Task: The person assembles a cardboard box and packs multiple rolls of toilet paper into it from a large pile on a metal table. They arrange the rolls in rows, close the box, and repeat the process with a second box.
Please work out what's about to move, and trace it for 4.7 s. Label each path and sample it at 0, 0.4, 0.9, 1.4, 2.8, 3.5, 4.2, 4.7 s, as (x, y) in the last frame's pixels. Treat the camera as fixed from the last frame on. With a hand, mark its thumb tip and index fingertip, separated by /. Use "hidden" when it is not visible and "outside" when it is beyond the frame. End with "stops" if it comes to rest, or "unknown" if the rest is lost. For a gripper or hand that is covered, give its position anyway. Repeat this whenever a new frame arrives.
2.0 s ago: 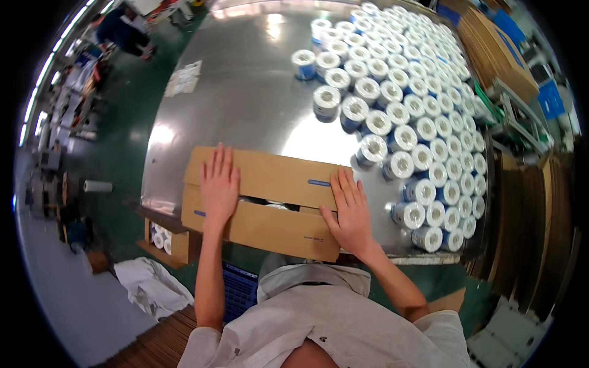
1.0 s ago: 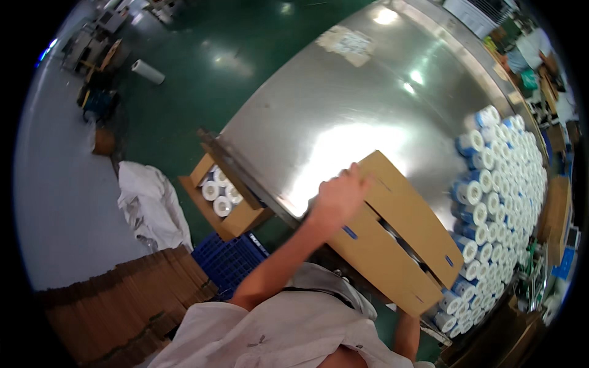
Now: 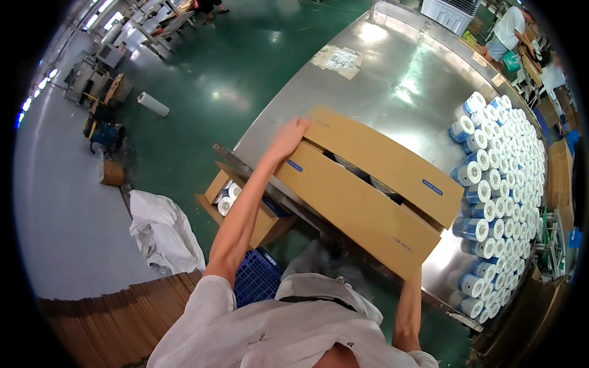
brown cardboard box with blue print: (364, 189) (276, 205) (205, 254) (197, 208) (216, 209) (228, 204) (241, 177) (241, 171)
left hand: (308, 118)/(302, 124) (144, 133)/(156, 120) (143, 186)/(148, 187) (169, 136)/(172, 138) (180, 144)/(183, 146) (162, 190)/(164, 188) (214, 230)/(224, 222) (249, 254)/(249, 243)
right hand: (429, 230)/(409, 221) (382, 223)/(360, 217) (287, 253)/(266, 251) (277, 232)/(262, 226) (278, 220)/(281, 222) (233, 234)/(234, 199) (256, 195)/(262, 187) (259, 192)/(272, 190)

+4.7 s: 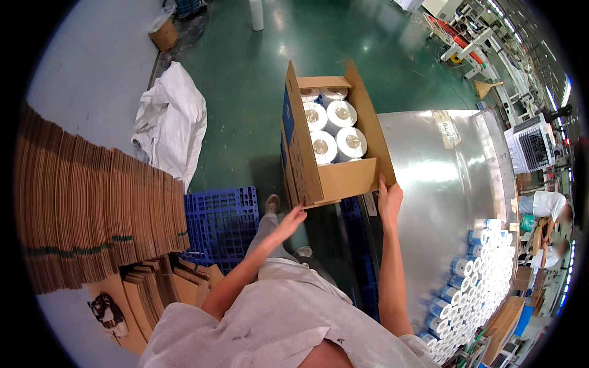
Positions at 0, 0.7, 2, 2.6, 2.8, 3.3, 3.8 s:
brown cardboard box with blue print: (333, 136) (313, 138) (337, 133) (336, 147) stops
left hand: (306, 214)/(303, 202) (266, 168)/(271, 170) (298, 130)/(296, 129) (274, 152)/(281, 155) (313, 241)/(312, 240) (404, 311)/(406, 306) (403, 300)/(399, 295)
right hand: (382, 176)/(384, 181) (356, 178)/(362, 167) (390, 188)/(392, 187) (349, 273)/(354, 272) (316, 309)/(319, 308) outside unknown

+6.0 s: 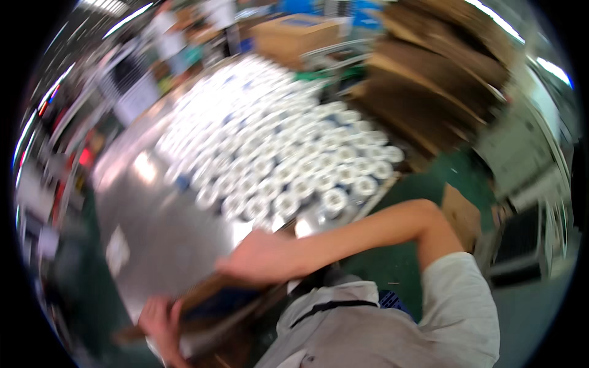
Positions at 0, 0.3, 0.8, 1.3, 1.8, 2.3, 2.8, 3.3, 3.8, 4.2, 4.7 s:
brown cardboard box with blue print: (216, 304) (196, 333) (185, 330) (160, 314) (159, 319) (165, 302) (182, 306) (158, 305) (175, 307) (222, 266) (160, 316)
left hand: (170, 328)/(158, 321) (199, 333)/(184, 323) (234, 349)/(233, 345) (230, 333)/(218, 325) (111, 342)/(117, 339) (176, 332)/(175, 328) (170, 318)/(172, 313) (105, 320)/(101, 300) (151, 328)/(135, 312) (190, 309)/(200, 306) (124, 364)/(117, 349)
right hand: (232, 284)/(229, 274) (233, 302)/(237, 288) (194, 262)/(202, 251) (137, 261)/(136, 250) (139, 269)/(138, 258) (141, 254)/(138, 243) (213, 300)/(225, 283) (205, 299)/(204, 269) (183, 276)/(173, 246) (251, 258)/(239, 226) (225, 286)/(225, 261)

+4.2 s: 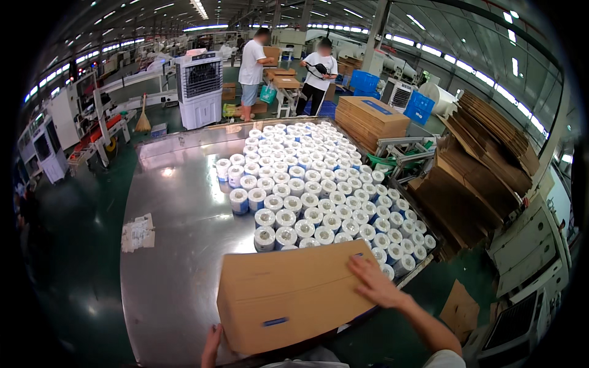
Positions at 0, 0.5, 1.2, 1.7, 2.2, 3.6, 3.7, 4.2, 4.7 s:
brown cardboard box with blue print: (296, 294) (242, 319) (266, 309) (265, 329) (245, 338) (284, 323) (288, 319) (296, 322) (286, 314)
pair of wrapped toilet paper rolls: hidden (330, 271) (330, 271) (330, 271) (331, 270) (257, 328) (252, 333) (247, 328) (247, 328)
pair of wrapped toilet paper rolls: (295, 257) (295, 257) (295, 257) (295, 257) (295, 257) (295, 257) (295, 257) (295, 257) (283, 252)
left hand: (219, 324)/(226, 326) (141, 352)/(130, 329) (304, 315)/(291, 303) (148, 342)/(150, 340) (187, 354)/(162, 329) (227, 338)/(199, 320) (224, 338)/(198, 319) (221, 342)/(195, 321) (219, 342)/(192, 324)
right hand: (354, 288)/(351, 262) (337, 304)/(324, 287) (300, 283)/(299, 260) (328, 284)/(317, 281) (325, 260)/(317, 261) (257, 337)/(249, 328) (252, 339)/(246, 334) (284, 226)/(274, 220) (286, 261)/(277, 254)

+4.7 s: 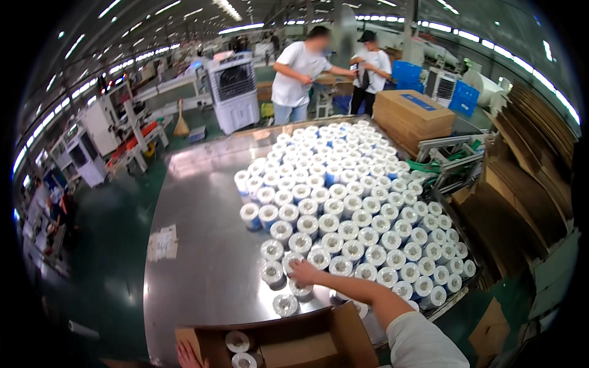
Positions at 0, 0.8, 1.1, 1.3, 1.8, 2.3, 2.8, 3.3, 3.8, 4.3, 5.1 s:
brown cardboard box with blue print: (281, 345) (286, 349) (280, 352) (269, 355) (282, 355) (287, 351) (283, 355) (286, 352) (276, 350) (288, 350) (278, 348)
pair of wrapped toilet paper rolls: (297, 275) (345, 299) (285, 357) (283, 350) (271, 348) stops
pair of wrapped toilet paper rolls: (341, 279) (341, 279) (341, 279) (341, 279) (341, 279) (341, 279) (344, 276) (363, 323) (301, 339) (292, 341) (292, 341)
pair of wrapped toilet paper rolls: hidden hidden hidden hidden hidden hidden hidden hidden hidden (363, 301) (377, 287)
right hand: (300, 284)/(292, 276) (357, 297)/(350, 276) (304, 356)/(295, 341) (294, 358)/(286, 343) (273, 362)/(261, 352) (358, 269)/(349, 259) (345, 285)/(339, 277) (376, 304)/(362, 288) (303, 348)/(295, 341) (373, 255)/(367, 244) (371, 297)/(376, 287)

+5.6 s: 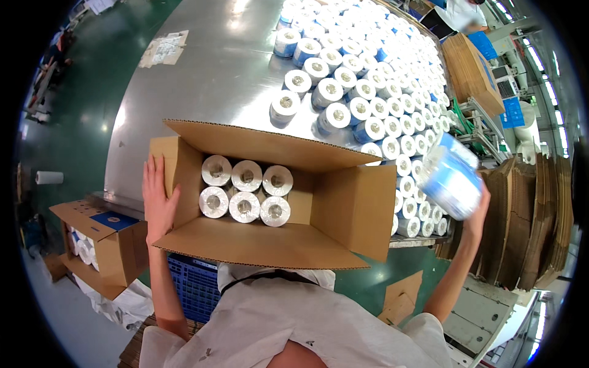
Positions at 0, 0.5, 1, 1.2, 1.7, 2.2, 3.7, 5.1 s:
brown cardboard box with blue print: (271, 196) (265, 188) (270, 200) (265, 195) (238, 188) (225, 186) (270, 209) (263, 198)
pair of wrapped toilet paper rolls: (451, 177) (327, 198) (310, 195) stops
pair of wrapped toilet paper rolls: (291, 95) (291, 95) (291, 95) (291, 95) (294, 101) (374, 181) (212, 180) (212, 180)
pair of wrapped toilet paper rolls: (346, 114) (346, 114) (346, 114) hidden hidden hidden (344, 115) (251, 190)
left hand: (175, 188)/(160, 156) (180, 187)/(167, 153) (182, 191)/(170, 154) (179, 192)/(166, 155) (192, 190)/(177, 155) (191, 187)/(177, 152) (171, 176)/(164, 150) (179, 177)/(171, 150)
right hand: (461, 189)/(463, 173) (334, 211)/(332, 198) (266, 220)/(253, 204) (288, 75)/(282, 67) (299, 104)/(298, 92) (365, 157)/(355, 138) (335, 115)/(345, 108) (247, 207)/(238, 190)

